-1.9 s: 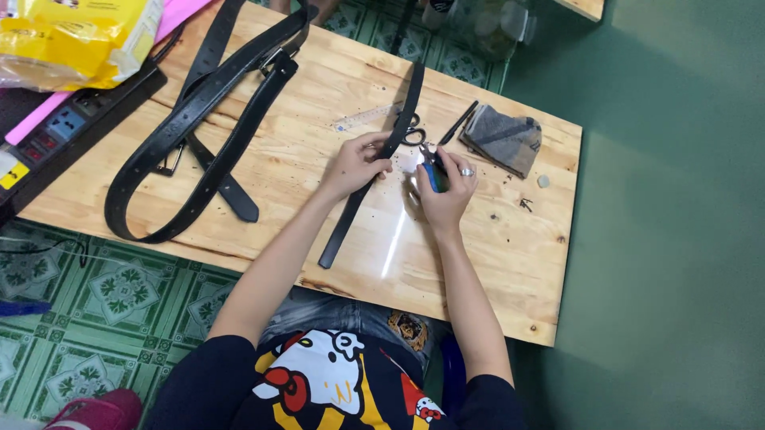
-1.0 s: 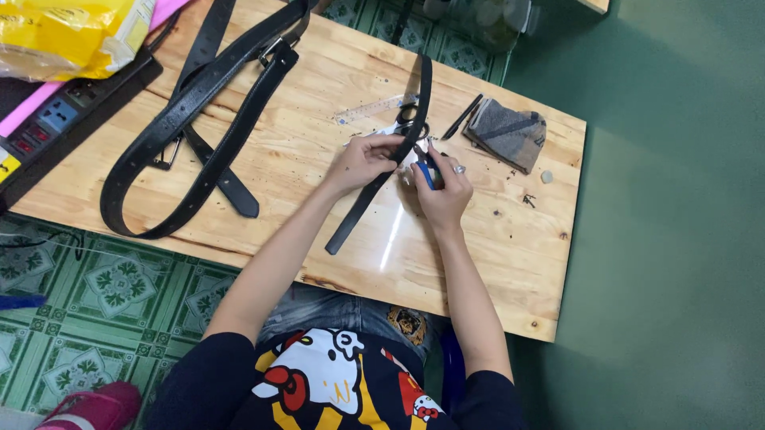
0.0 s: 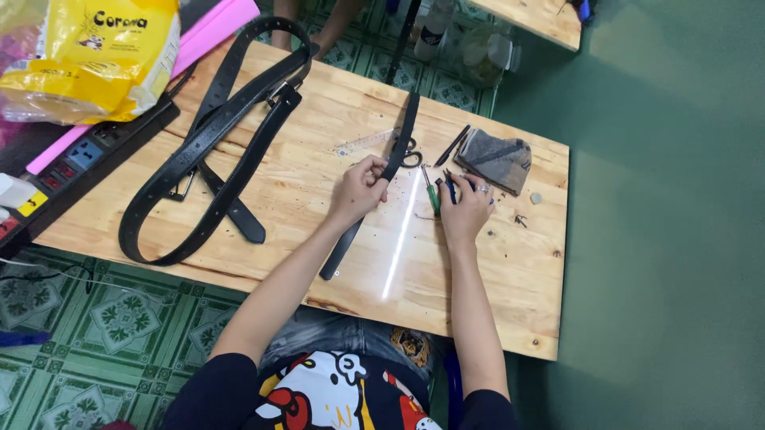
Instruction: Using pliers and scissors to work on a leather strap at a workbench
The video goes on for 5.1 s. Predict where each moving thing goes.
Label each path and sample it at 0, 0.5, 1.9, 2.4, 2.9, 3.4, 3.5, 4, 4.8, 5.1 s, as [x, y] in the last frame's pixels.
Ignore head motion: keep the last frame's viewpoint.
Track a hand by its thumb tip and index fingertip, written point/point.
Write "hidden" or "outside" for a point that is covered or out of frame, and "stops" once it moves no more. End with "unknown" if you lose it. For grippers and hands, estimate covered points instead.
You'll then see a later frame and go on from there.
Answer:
blue-handled cutting pliers: [452, 188] [454, 192] [458, 193] [436, 193] [439, 190] [425, 191] [420, 192] [408, 206] stops
left hand: [381, 184]/[389, 173] [391, 185]/[395, 171] [372, 162]/[385, 161] [375, 165]/[384, 164] [373, 165]/[385, 165] [385, 169]/[392, 164] [390, 169]/[396, 163] [389, 165]/[395, 159] [385, 171]/[392, 162] [390, 181]/[392, 163]
right hand: [441, 186]/[451, 179] [443, 181]/[446, 172] [447, 194]/[471, 189] [434, 183]/[429, 171] [456, 176]/[437, 174] [445, 184]/[413, 168] [438, 184]/[404, 172] [421, 193]/[389, 193] [414, 192]/[386, 198] [416, 188]/[394, 207]

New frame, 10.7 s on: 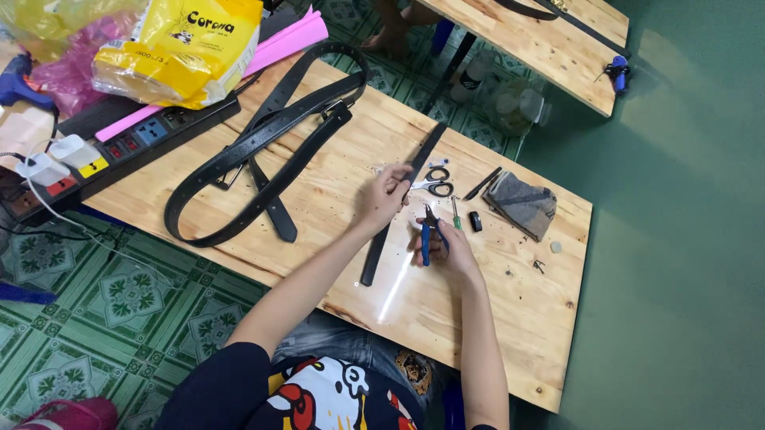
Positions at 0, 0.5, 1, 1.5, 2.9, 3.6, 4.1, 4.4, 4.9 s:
short black leather strap: [394, 202] [396, 202] [396, 203] [395, 203] [398, 202] [404, 193] [414, 192] [420, 194] [427, 198]
left hand: [407, 179]/[411, 167] [426, 193]/[429, 199] [429, 204]/[429, 201] [427, 199]/[427, 201] [411, 199]/[419, 180] [413, 182]/[419, 189] [415, 181]/[427, 180] [425, 187]/[427, 183] [431, 193]/[434, 186]
right hand: [440, 220]/[416, 219] [445, 216]/[421, 214] [440, 219]/[416, 219] [448, 219]/[419, 218] [441, 227]/[425, 234] [445, 222]/[429, 226] [458, 223]/[425, 210] [455, 220]/[427, 214] [450, 222]/[422, 214]

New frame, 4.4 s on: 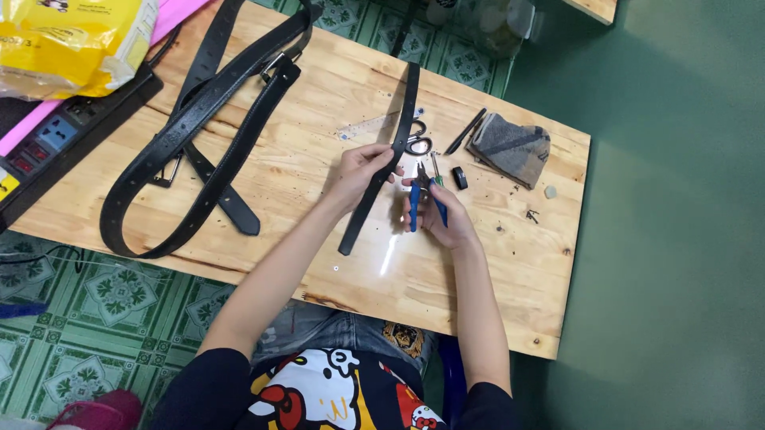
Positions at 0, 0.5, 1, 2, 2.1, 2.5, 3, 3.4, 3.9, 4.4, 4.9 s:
blue-handled cutting pliers: [424, 196] [416, 201] [411, 203] [411, 203] [411, 204] [419, 202] [411, 204] stops
left hand: [396, 152]/[399, 146] [403, 160]/[406, 151] [405, 167]/[406, 156] [405, 170]/[407, 157] [405, 167]/[406, 154] [401, 163]/[405, 154] stops
right hand: [435, 186]/[404, 181] [428, 193]/[396, 185] [423, 192]/[388, 190] [422, 188]/[392, 188] [422, 189]/[393, 189] [429, 186]/[400, 189] [424, 192]/[390, 191] [426, 191]/[392, 192] [420, 189]/[400, 199] [424, 194]/[396, 193] [423, 189]/[389, 194]

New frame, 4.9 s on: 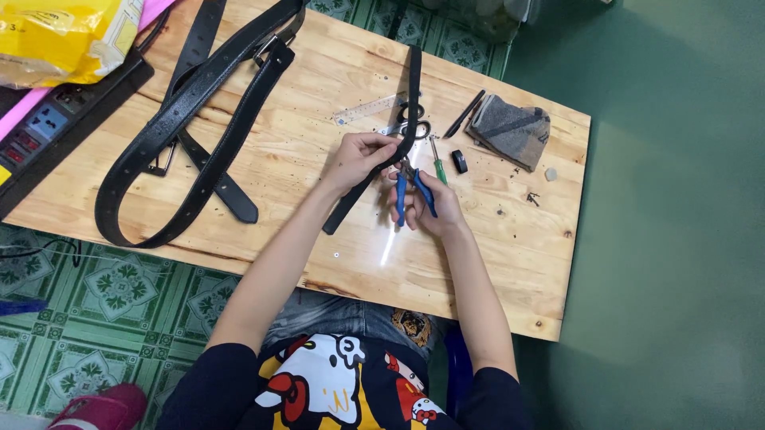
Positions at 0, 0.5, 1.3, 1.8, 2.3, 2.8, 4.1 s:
right hand: [423, 171]/[388, 178] [420, 175]/[388, 177] [421, 176]/[397, 184] [423, 176]/[389, 179] [428, 169]/[405, 185] [423, 175]/[396, 178] [421, 177]/[411, 202]

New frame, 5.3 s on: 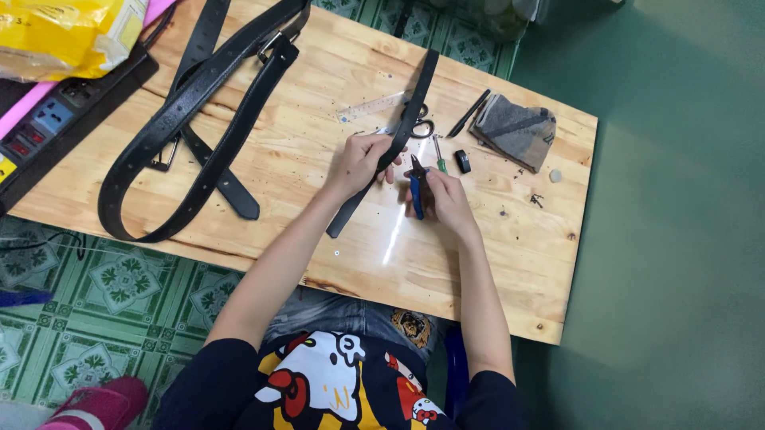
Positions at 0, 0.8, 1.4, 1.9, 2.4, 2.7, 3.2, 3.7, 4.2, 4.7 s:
blue-handled cutting pliers: [418, 184] [423, 182] [412, 193] [414, 194] [418, 186] [406, 191] stops
left hand: [394, 139]/[399, 166] [398, 149]/[403, 145] stops
right hand: [423, 172]/[405, 184] [433, 170]/[406, 168] [423, 179]/[393, 182] [424, 177]/[397, 183] [428, 169]/[409, 182] [418, 176]/[390, 179] [414, 174]/[387, 175] [416, 169]/[392, 175] stops

